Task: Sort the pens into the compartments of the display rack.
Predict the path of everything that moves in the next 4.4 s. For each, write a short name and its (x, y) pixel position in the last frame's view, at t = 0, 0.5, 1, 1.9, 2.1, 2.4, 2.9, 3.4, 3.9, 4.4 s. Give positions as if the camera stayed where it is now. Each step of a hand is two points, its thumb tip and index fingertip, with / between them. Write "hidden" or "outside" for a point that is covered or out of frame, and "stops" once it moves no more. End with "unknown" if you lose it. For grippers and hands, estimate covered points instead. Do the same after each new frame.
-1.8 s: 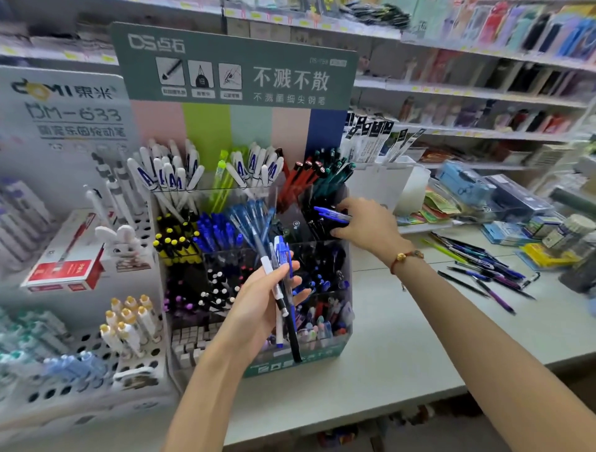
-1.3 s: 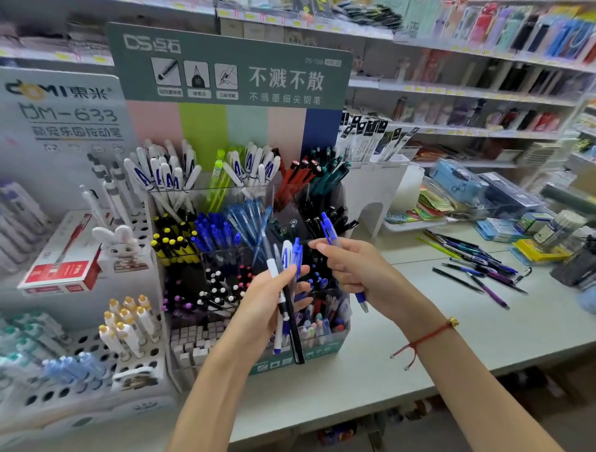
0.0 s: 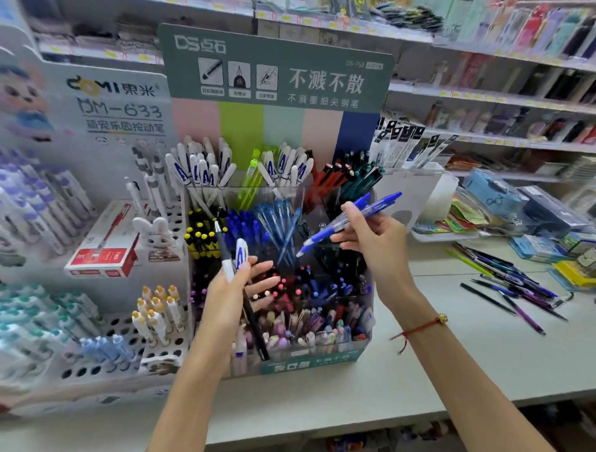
blue gel pen: (352, 219) (267, 193) (266, 209) (251, 222) hidden hidden hidden hidden hidden hidden
blue gel pen: (335, 225) (258, 198) (258, 209) hidden hidden hidden hidden hidden hidden hidden
white pen with blue clip: (241, 280) (187, 286) (195, 285) (193, 285) (198, 281) (214, 276) (317, 155) (292, 168) hidden hidden
black pen: (251, 319) (199, 310) (205, 308) (206, 310) (210, 306) (217, 306) (212, 271) (222, 277) (248, 241) (388, 220)
white pen with grey grip: (227, 263) (168, 264) (177, 261) (174, 262) (179, 260) (198, 259) (198, 237) (207, 253) (225, 242) (260, 269)
left hand: (252, 259)/(263, 255) (190, 252)/(203, 245) (201, 252)/(213, 246) (198, 250)/(210, 243) (200, 248)/(215, 238) (222, 246)/(238, 240) (220, 231)/(236, 225) (214, 233)/(231, 232) (236, 230)/(255, 219) (256, 255)/(280, 251)
right hand: (347, 205)/(342, 216) (251, 199)/(258, 199) (250, 215)/(260, 186) (247, 208)/(244, 198) (257, 221)/(258, 211) (251, 217)/(249, 212) (347, 130)/(339, 123) (290, 167)/(294, 161) (284, 262)/(281, 255) (382, 226)/(377, 216)

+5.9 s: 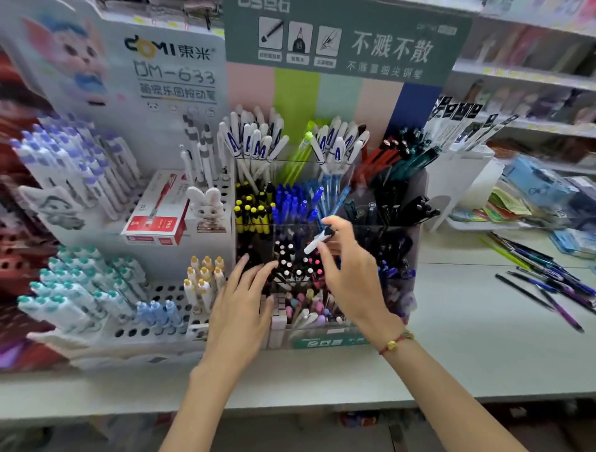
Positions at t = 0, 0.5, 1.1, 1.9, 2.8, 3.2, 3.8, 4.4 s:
white pen with grey grip: (319, 240) (309, 256) hidden hidden hidden hidden hidden hidden
bunch of assorted pens: (535, 281) (535, 281) (535, 281) (535, 281) (531, 280) (526, 297) (514, 297) (506, 296)
white pen with blue clip: hidden hidden hidden (553, 263) (553, 263) (553, 263) (543, 284) (530, 275)
purple and black pen: (561, 309) (561, 309) (561, 309) (561, 309) (544, 300) (531, 311) (531, 318) (513, 313)
lime green pen: (508, 253) (508, 253) (508, 253) (508, 253) (517, 261) (516, 282) (507, 284) (502, 284)
white pen with blue clip: hidden hidden hidden hidden (538, 272) (531, 289) (492, 283) (506, 285)
blue and black click pen: hidden hidden hidden (537, 281) (537, 281) (530, 298) (526, 302) (512, 298)
left hand: (273, 291)/(273, 254) (268, 279)/(274, 259) (278, 267)/(285, 247) (541, 289)/(534, 282) (531, 285)/(505, 254) (524, 294)/(517, 286) (533, 306)/(533, 290) (507, 304)/(484, 266)
right hand: (316, 244)/(319, 221) (307, 255)/(307, 247) (307, 262)/(308, 248) (576, 320)/(574, 309) (548, 292)/(542, 283) (528, 300)/(528, 293) (549, 294)/(541, 287) (530, 290)/(519, 284)

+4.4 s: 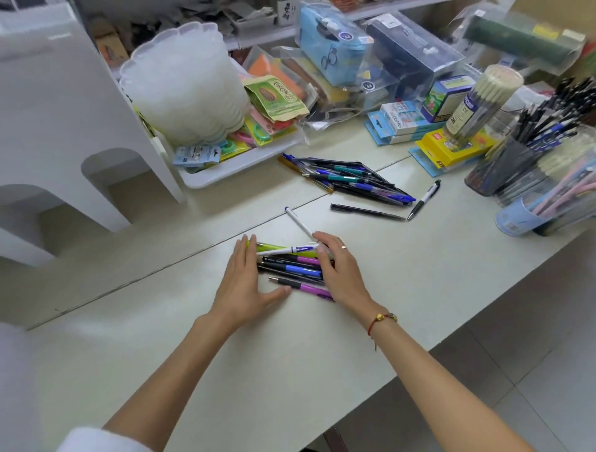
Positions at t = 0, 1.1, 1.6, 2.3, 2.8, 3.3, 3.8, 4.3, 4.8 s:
bunch of assorted pens: (292, 267) (280, 259) (240, 311) outside hidden hidden hidden hidden hidden
white pen with blue clip: (305, 229) hidden (248, 312) hidden hidden hidden hidden hidden hidden
purple and black pen: hidden hidden (244, 281) outside hidden hidden hidden hidden hidden
purple and black pen: (305, 288) (302, 264) (216, 277) outside hidden hidden hidden hidden hidden
lime green pen: (284, 250) (295, 241) (263, 357) outside hidden hidden hidden hidden hidden
white pen with blue clip: (287, 251) (266, 257) (257, 366) outside hidden hidden hidden hidden hidden
blue and black click pen: (296, 270) (303, 254) (228, 284) outside hidden hidden hidden hidden hidden
left hand: (290, 284)/(254, 231) (276, 258)/(278, 244) (260, 293)/(274, 288) outside unknown
right hand: (319, 246)/(309, 237) (359, 266)/(353, 240) (298, 242)/(281, 263) outside unknown

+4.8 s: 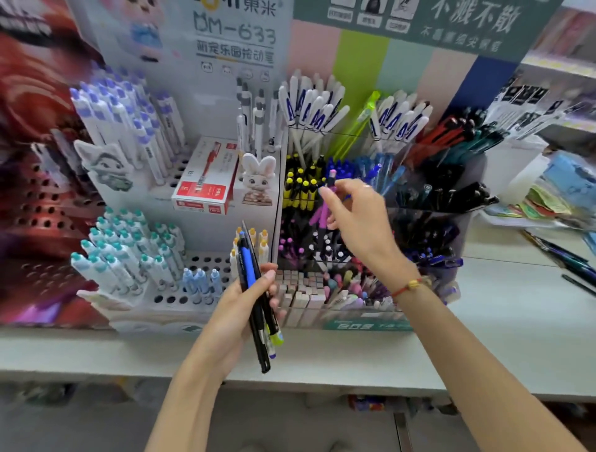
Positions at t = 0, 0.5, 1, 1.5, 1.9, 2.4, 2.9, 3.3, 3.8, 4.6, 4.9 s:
bunch of assorted pens: (256, 294) (256, 292) (263, 285) (294, 245) (350, 228) (399, 226) (412, 208) (390, 203) (389, 222) (373, 206) (348, 200)
purple and black pen: (326, 205) (307, 234) hidden hidden hidden hidden hidden hidden hidden hidden hidden
purple and black pen: (319, 212) (301, 236) hidden hidden hidden hidden hidden hidden hidden hidden hidden
pair of black pens: (258, 326) (260, 324) (273, 313) (312, 266) (370, 253) (415, 243) (449, 223) (559, 181) (501, 180) hidden hidden
lime green pen: (274, 331) (275, 328) (285, 301) (313, 238) (360, 220) (404, 214) (404, 196) (390, 196) (390, 216) (376, 194) (364, 167)
white pen with blue clip: (268, 343) (270, 339) (289, 320) (339, 284) (374, 258) (417, 228) (409, 221) (402, 216) (391, 231) (372, 203) (351, 199)
blue and black click pen: (249, 272) (247, 268) (247, 264) (276, 237) (343, 219) (390, 223) (398, 206) (382, 203) (381, 223) (371, 210) (346, 201)
left hand: (277, 271)/(283, 263) (275, 266)/(282, 257) (273, 254)/(279, 241) (300, 222)/(300, 213) (367, 204)/(365, 198) (403, 193)/(404, 188) (405, 176)/(412, 178) (383, 177)/(402, 178) (393, 198)/(409, 198) (374, 177)/(395, 172) (344, 163)/(359, 148)
right hand: (320, 186)/(322, 192) (296, 224)/(304, 218) (307, 238)/(303, 219) (329, 245)/(334, 259) (385, 244)/(368, 245) (446, 252)/(432, 242) (477, 227)/(478, 222) (592, 182)/outside (495, 186)/(491, 176) (410, 204)/(399, 223) (411, 176)/(403, 170)

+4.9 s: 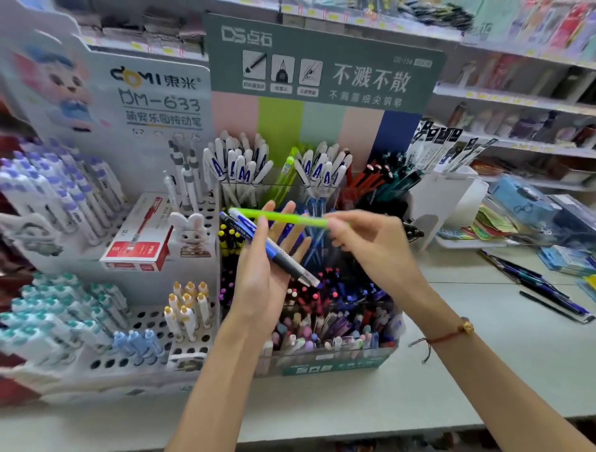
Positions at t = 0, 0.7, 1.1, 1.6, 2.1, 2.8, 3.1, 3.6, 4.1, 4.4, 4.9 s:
bunch of assorted pens: (272, 250) (242, 283) (241, 276) hidden hidden hidden hidden hidden hidden hidden hidden
lime green pen: (284, 218) (290, 130) (283, 161) hidden hidden hidden hidden hidden hidden hidden hidden
white pen with blue clip: (275, 249) (244, 282) (249, 276) (353, 168) (330, 173) hidden hidden hidden hidden hidden hidden
blue and black click pen: (270, 251) (238, 279) (234, 267) (243, 240) (245, 266) (294, 256) (339, 255) (355, 283) hidden hidden hidden
left hand: (264, 216)/(279, 200) (243, 245)/(258, 248) (250, 244)/(265, 241) (261, 224)/(275, 223) (238, 237)/(261, 238) (298, 246)/(291, 227) (342, 257)/(340, 235) (362, 275)/(351, 269) (397, 292)/(395, 280) (493, 313)/(490, 303) (503, 283)/(509, 272)
right hand: (326, 224)/(319, 218) (288, 100)/(297, 101) (281, 161)/(291, 135) (395, 120)/(389, 115) (337, 138)/(337, 131) (337, 161)/(336, 146) (401, 268)/(413, 235) (388, 299)/(394, 261) (422, 308)/(421, 281) (505, 337)/(495, 333) (572, 320)/(576, 305)

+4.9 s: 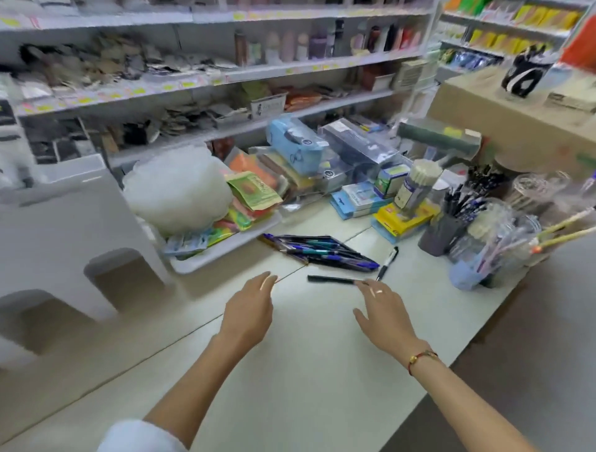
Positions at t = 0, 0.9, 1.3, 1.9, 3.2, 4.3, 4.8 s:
bunch of blue and black pens: (321, 252) (325, 288) (330, 303) (303, 301) outside hidden hidden
gold pen: (279, 248) (279, 248) (322, 315) (264, 314) outside hidden hidden
left hand: (267, 295)/(276, 270) (307, 300)/(307, 289) (326, 314)/(318, 276) (302, 320)/(300, 287) outside unknown
right hand: (354, 303)/(357, 275) (357, 295)/(343, 282) (362, 313)/(353, 296) (340, 303)/(337, 286) outside unknown

